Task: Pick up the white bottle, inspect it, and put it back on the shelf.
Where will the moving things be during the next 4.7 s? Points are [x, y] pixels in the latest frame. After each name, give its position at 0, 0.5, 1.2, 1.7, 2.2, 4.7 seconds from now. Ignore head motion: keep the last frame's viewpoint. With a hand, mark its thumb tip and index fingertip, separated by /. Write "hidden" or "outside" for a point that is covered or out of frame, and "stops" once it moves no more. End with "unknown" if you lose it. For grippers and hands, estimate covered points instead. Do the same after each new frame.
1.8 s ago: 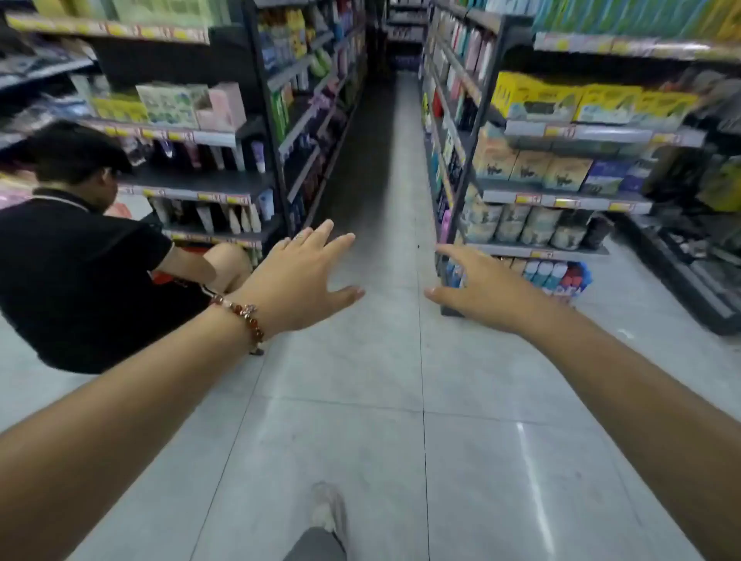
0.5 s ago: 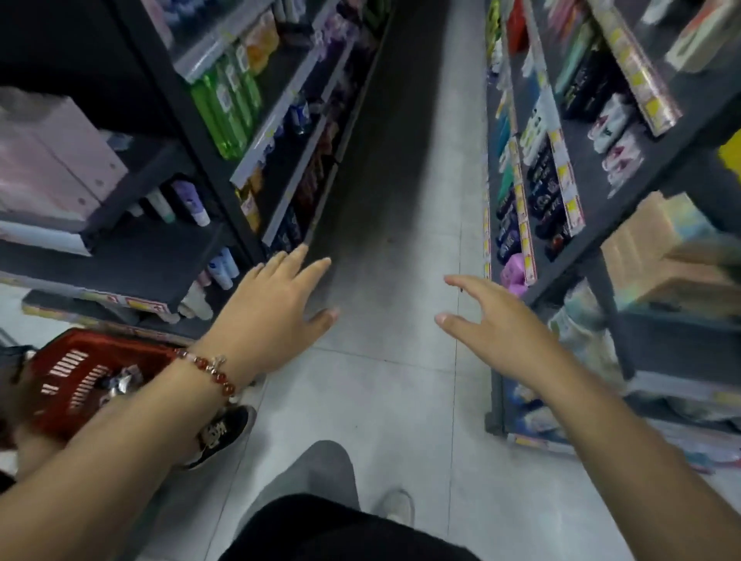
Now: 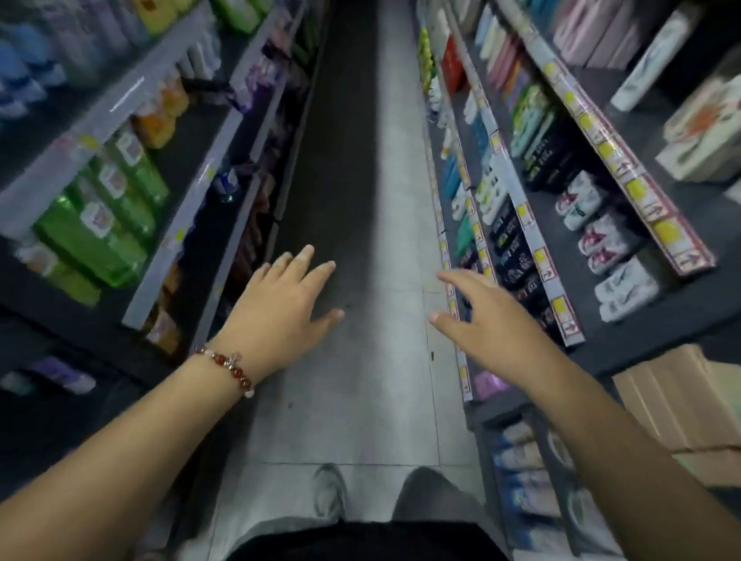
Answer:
left hand: [344, 309]/[332, 253] [388, 133]/[379, 97] [342, 16]/outside outside outside outside
right hand: [430, 313]/[433, 271] [445, 145]/[452, 125] outside outside outside outside

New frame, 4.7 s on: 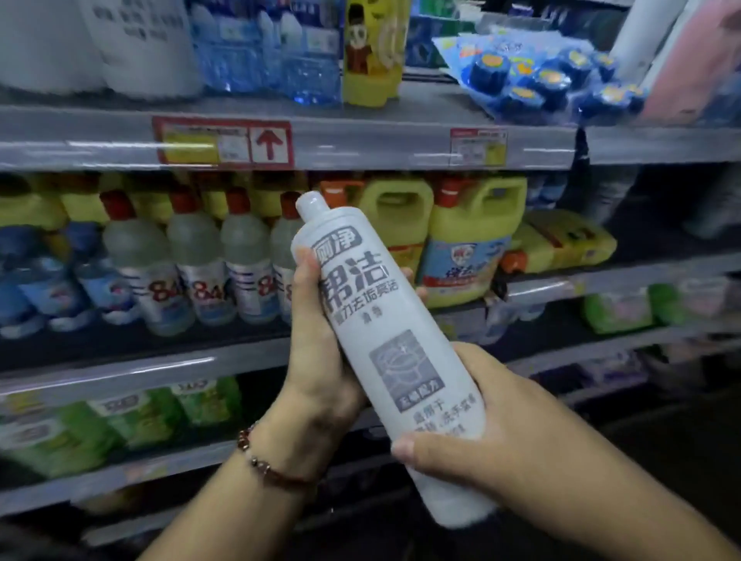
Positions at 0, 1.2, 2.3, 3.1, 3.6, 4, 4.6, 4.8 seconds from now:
white toilet cleaner bottle with grey label: [394, 353] outside outside outside outside outside outside hidden
left hand: [313, 239]/[402, 264] outside outside outside outside outside outside outside
right hand: [388, 460]/[402, 357] outside outside outside outside outside outside outside

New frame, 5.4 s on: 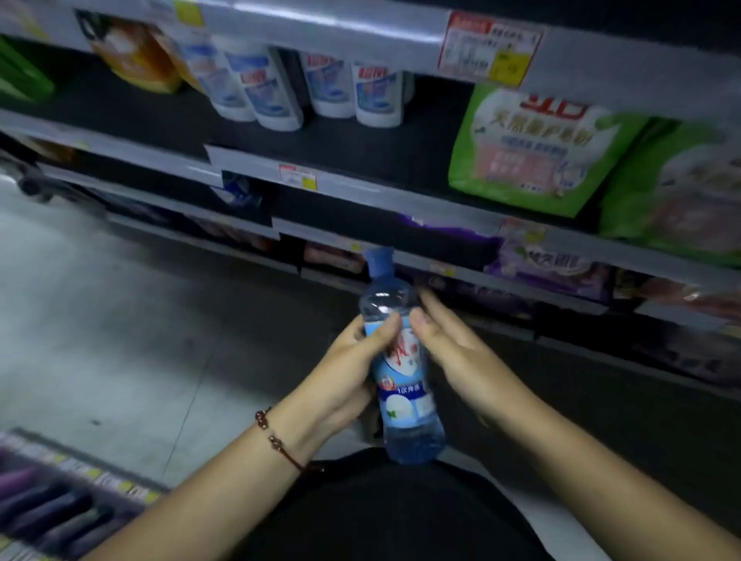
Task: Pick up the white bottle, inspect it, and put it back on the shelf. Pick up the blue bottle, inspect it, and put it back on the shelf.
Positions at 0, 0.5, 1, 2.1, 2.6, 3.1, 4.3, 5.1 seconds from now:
blue dish soap bottle: [399, 364] [300, 370] outside hidden hidden hidden hidden hidden
left hand: [410, 314]/[413, 315] [273, 322]/[302, 336] outside unknown
right hand: [407, 319]/[412, 279] [306, 441]/[330, 376] outside unknown

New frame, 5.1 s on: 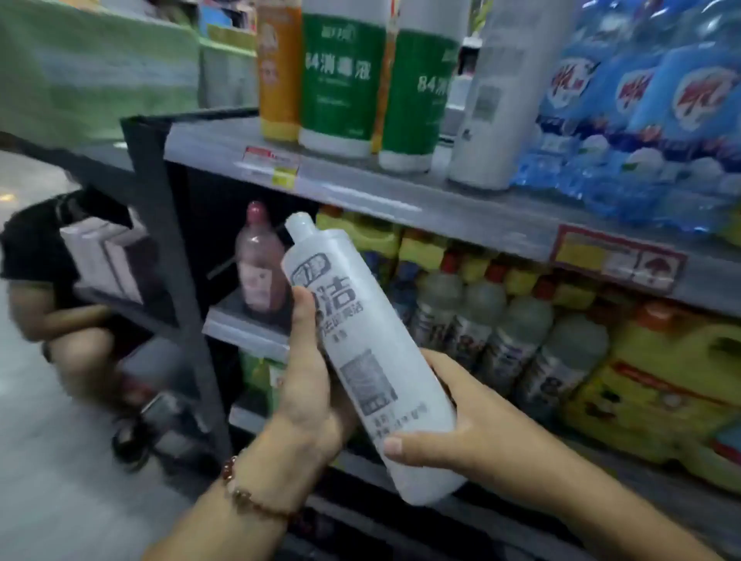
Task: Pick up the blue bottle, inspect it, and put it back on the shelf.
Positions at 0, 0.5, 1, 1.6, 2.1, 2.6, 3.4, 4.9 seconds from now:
white toilet cleaner bottle with grey label: [368, 359] [329, 548] outside outside hidden hidden hidden outside
left hand: [296, 284]/[372, 295] [338, 509]/[320, 478] outside/[466, 503] outside unknown
right hand: [375, 451]/[380, 358] outside/[312, 546] outside unknown

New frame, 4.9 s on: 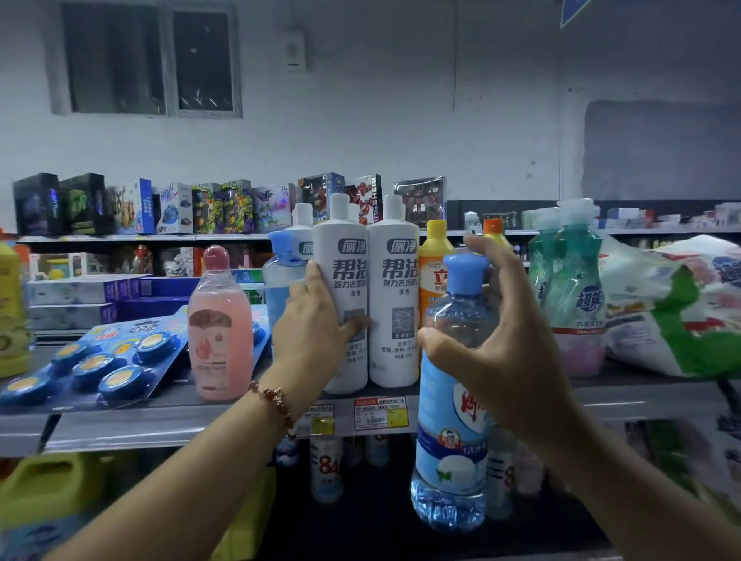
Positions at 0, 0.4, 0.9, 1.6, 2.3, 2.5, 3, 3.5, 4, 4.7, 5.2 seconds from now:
white toilet cleaner bottle with grey label: [343, 298] [343, 297] [341, 323] hidden hidden hidden hidden hidden hidden hidden hidden
blue dish soap bottle: [455, 399] [432, 432] outside outside outside outside outside outside outside outside outside
left hand: [365, 316]/[309, 261] [358, 355]/[316, 287] outside/[390, 554] outside outside outside outside outside outside outside outside
right hand: [429, 339]/[459, 245] [401, 375]/[429, 293] [336, 504]/[366, 427] outside outside outside outside outside outside outside outside

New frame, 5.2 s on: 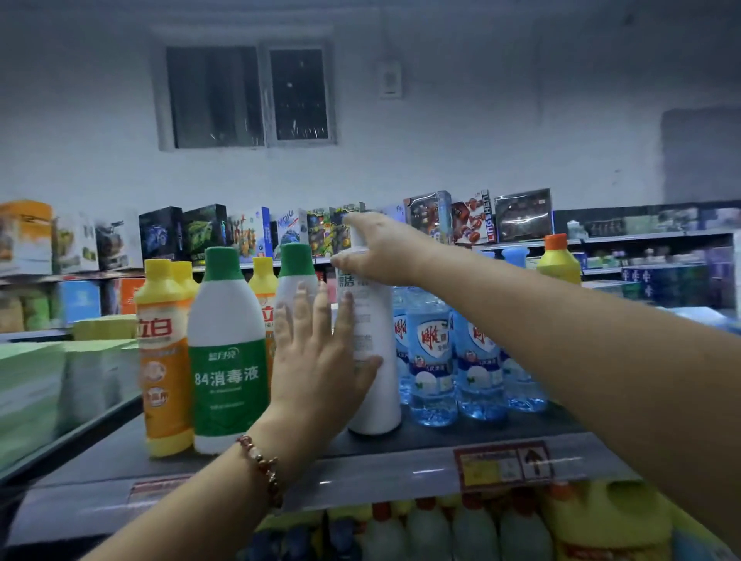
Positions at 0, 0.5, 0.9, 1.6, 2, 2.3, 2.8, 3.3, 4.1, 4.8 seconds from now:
white toilet cleaner bottle with green label: [370, 335] [349, 334] [313, 380] outside outside outside outside outside outside outside
left hand: [374, 357]/[338, 298] [411, 382]/[313, 322] [341, 411]/[339, 384] outside outside outside outside outside outside outside
right hand: [331, 253]/[343, 214] [304, 297]/[298, 230] [379, 467]/[374, 391] outside outside outside outside unknown

